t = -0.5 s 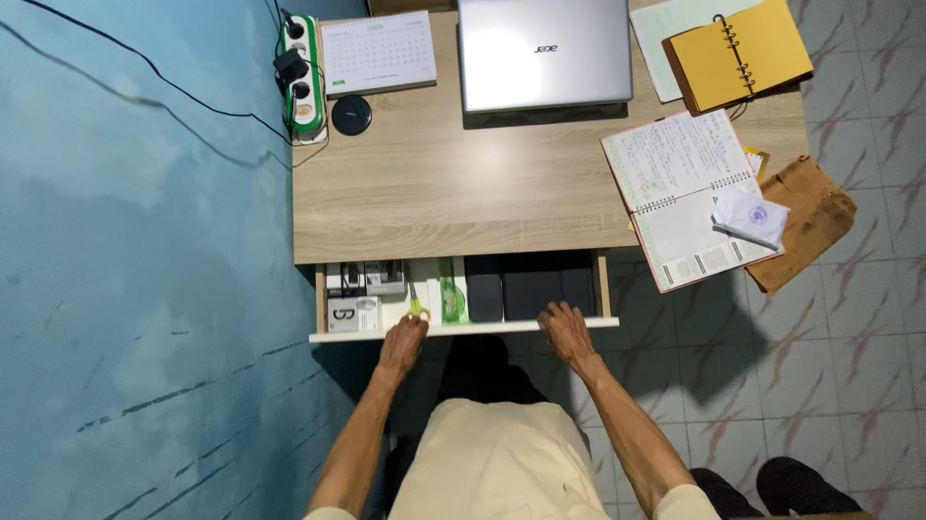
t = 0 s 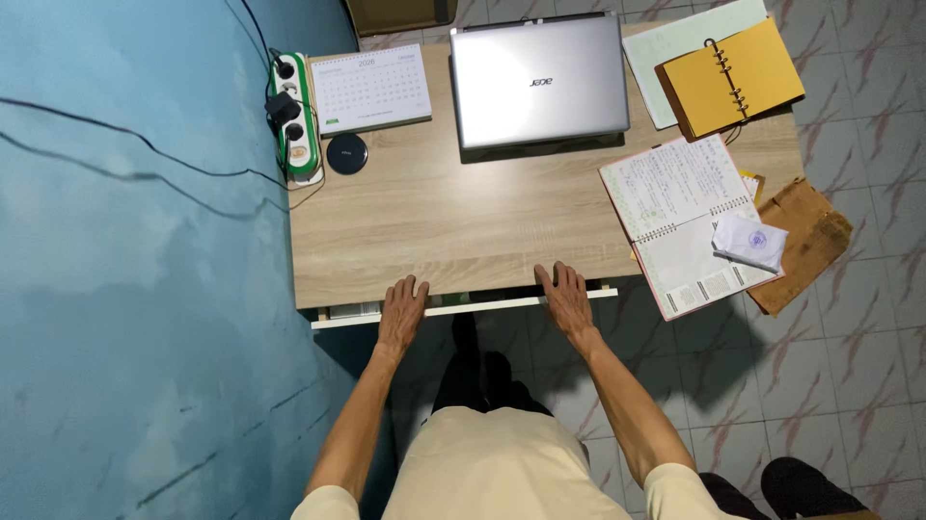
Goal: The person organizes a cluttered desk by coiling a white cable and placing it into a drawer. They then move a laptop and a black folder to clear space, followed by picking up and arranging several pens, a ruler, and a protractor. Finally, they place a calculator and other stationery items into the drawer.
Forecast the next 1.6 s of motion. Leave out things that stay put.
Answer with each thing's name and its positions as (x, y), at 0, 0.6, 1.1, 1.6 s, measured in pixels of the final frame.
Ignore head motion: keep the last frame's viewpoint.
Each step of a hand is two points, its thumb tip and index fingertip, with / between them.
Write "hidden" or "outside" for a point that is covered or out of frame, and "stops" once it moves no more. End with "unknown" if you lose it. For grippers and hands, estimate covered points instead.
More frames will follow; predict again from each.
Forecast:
left hand: (419, 310)/(423, 283) (414, 297)/(423, 284) (411, 227)/(397, 210) (382, 181)/(360, 166)
right hand: (558, 301)/(539, 265) (543, 286)/(539, 262) (467, 238)/(472, 229) (417, 136)/(433, 129)

